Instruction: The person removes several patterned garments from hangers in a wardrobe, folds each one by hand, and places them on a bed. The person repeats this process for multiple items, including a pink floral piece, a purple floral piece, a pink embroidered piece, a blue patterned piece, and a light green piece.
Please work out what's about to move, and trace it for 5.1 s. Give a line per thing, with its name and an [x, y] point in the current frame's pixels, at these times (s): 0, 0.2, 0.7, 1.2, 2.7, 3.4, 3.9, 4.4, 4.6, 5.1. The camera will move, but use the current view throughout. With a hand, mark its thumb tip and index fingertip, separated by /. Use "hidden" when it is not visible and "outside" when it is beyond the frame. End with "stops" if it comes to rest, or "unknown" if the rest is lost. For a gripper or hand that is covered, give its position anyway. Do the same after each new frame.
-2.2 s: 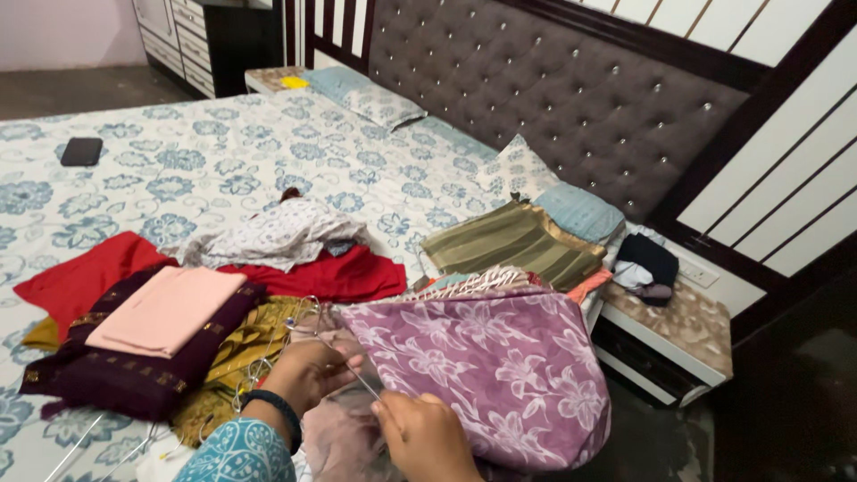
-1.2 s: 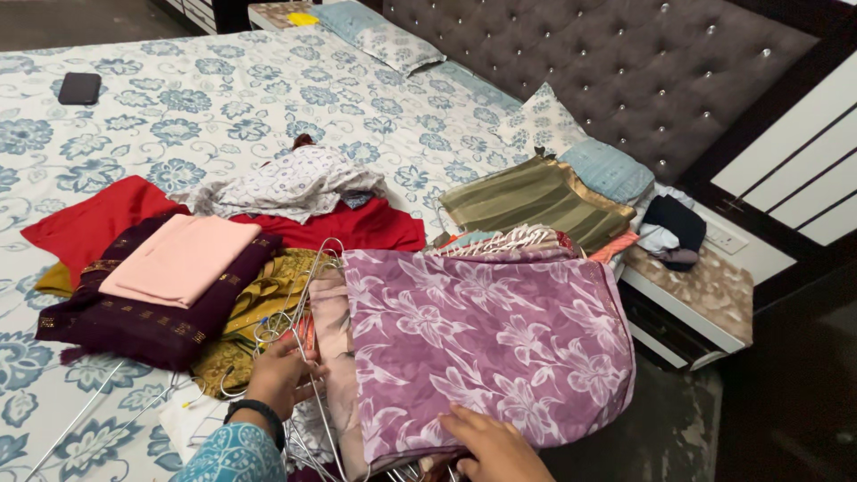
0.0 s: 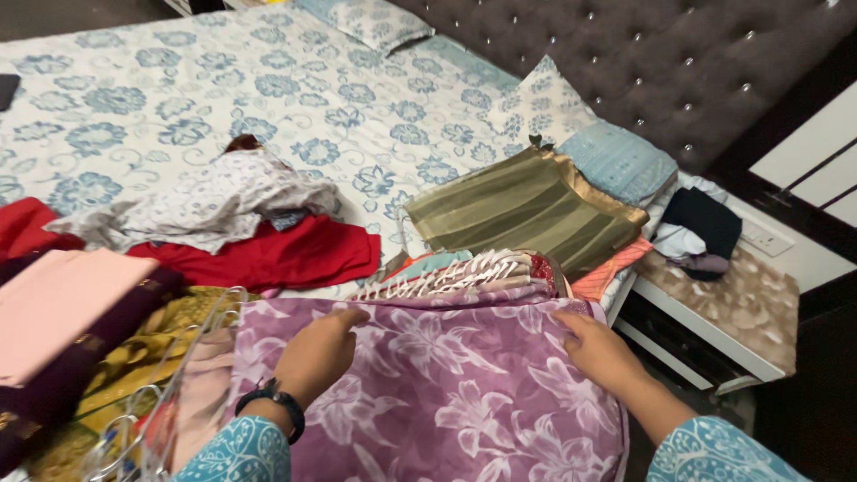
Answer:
purple floral garment: [435, 395] [432, 388] [432, 386] [443, 390] [433, 447] [433, 447] [433, 447] [433, 447] [433, 447] hidden
left hand: [344, 336]/[362, 319] [357, 334]/[374, 315] [332, 332]/[339, 317] [315, 330]/[324, 319] [217, 345]/[247, 268] [158, 342]/[217, 293] unknown
right hand: [568, 342]/[553, 313] [566, 322]/[552, 291] [573, 331]/[571, 306] [577, 321]/[573, 300] [497, 313]/[477, 298] [613, 456]/[579, 393] unknown

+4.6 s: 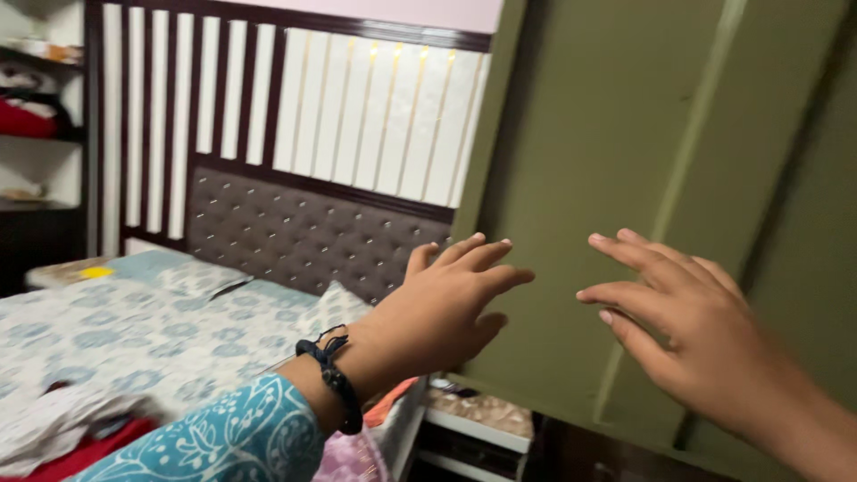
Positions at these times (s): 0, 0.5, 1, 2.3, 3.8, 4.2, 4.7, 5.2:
left hand: [495, 324]/[526, 274] [725, 287]/[784, 241] outside unknown
right hand: [614, 323]/[590, 300] outside outside unknown

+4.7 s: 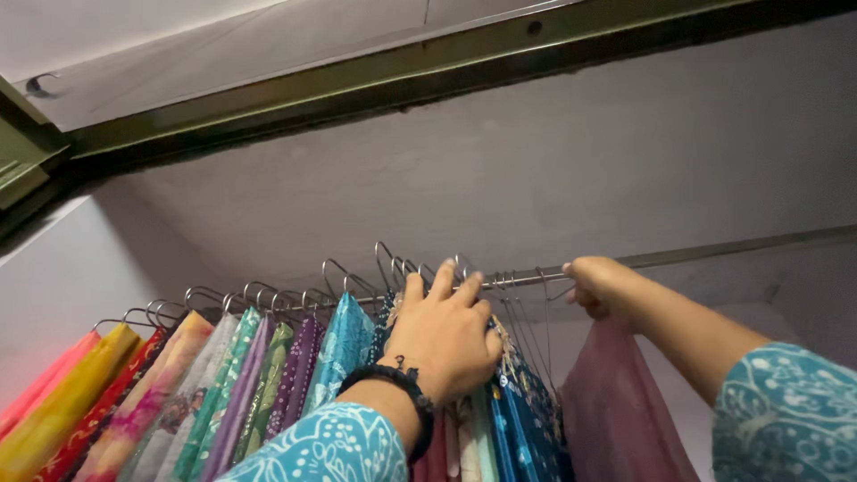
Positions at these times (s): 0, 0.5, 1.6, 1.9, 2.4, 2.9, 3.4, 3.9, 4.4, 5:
pink embroidered garment: [623, 412] [670, 428] [835, 481] outside outside hidden hidden outside outside outside
silver wire hanger: [552, 300] [584, 307] [669, 320] [698, 355] [776, 395] hidden hidden hidden outside outside
left hand: [496, 335]/[478, 310] [510, 352]/[508, 323] [522, 390]/[526, 348] [543, 449]/[546, 398] outside/[505, 461] outside/[444, 447] outside/[266, 457] outside outside unknown
right hand: [568, 267]/[572, 293] [614, 272]/[628, 287] [731, 240]/[723, 264] [760, 259]/[743, 301] [781, 271]/[788, 298] outside [774, 213]/[727, 249] [623, 343]/[547, 377] outside outside

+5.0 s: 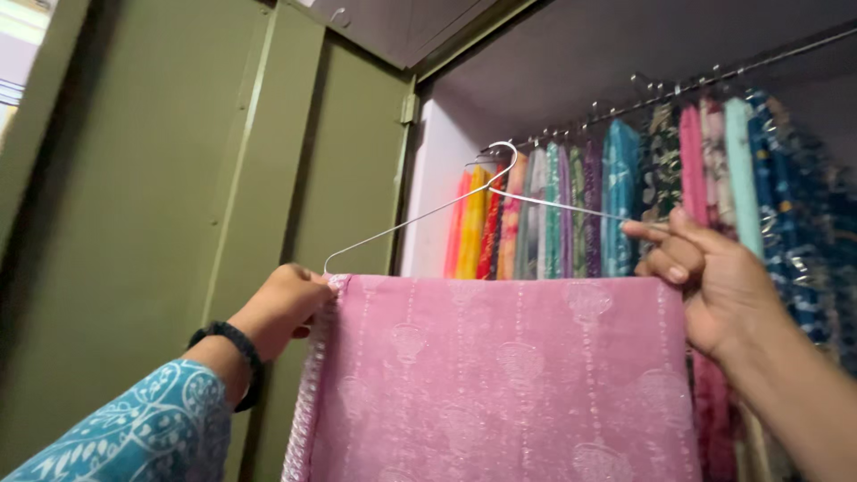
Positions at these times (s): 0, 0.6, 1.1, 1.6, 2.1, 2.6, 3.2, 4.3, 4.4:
pink embroidered garment: [502, 382] [392, 432] outside outside outside outside outside outside outside
silver wire hanger: [487, 187] [377, 233] [280, 240] [181, 279] outside outside outside outside outside
left hand: [335, 287]/[329, 298] [318, 250]/[305, 230] [182, 280]/[172, 310] [44, 301]/[42, 314] outside outside outside outside outside
right hand: [681, 209]/[639, 229] [554, 256]/[518, 279] [455, 292]/[428, 314] [235, 333]/[231, 356] outside outside outside outside outside

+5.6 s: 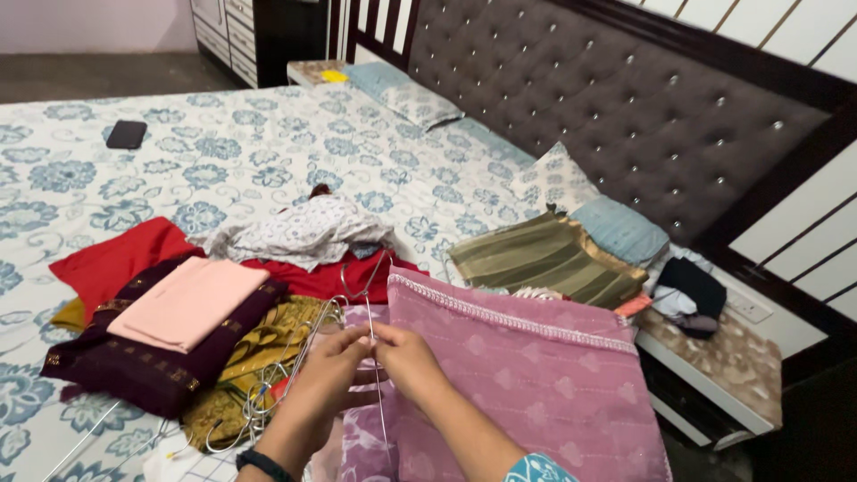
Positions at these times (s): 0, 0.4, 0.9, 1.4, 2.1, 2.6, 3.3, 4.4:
pink embroidered garment: [522, 388] [509, 407] [499, 412] [499, 412] [499, 412] [501, 380] [508, 360] [524, 352]
silver wire hanger: [371, 335] [330, 375] [291, 418] [283, 430] [278, 389] stops
left hand: [366, 344]/[376, 336] [339, 376]/[342, 365] [298, 415]/[304, 407] [302, 459]/[290, 440] [366, 373]/[356, 357] [381, 347]/[356, 322] [399, 340]/[417, 300] [398, 352]/[402, 324]
right hand: [370, 345]/[358, 330] [393, 382]/[384, 367] outside/[463, 458] outside/[469, 478] [584, 384]/[587, 365] [607, 356]/[615, 358] [600, 335]/[632, 315] [576, 341]/[576, 322]

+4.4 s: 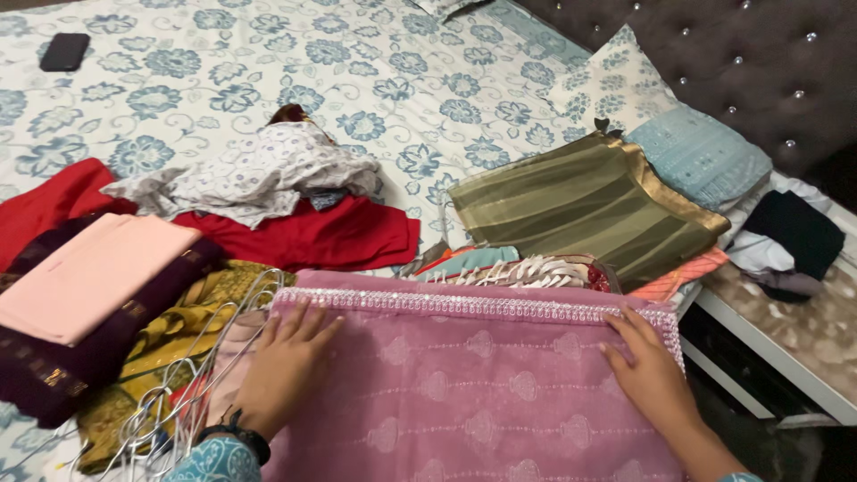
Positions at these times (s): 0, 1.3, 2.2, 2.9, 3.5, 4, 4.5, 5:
left hand: [330, 353]/[341, 313] outside unknown
right hand: [603, 348]/[609, 317] outside unknown

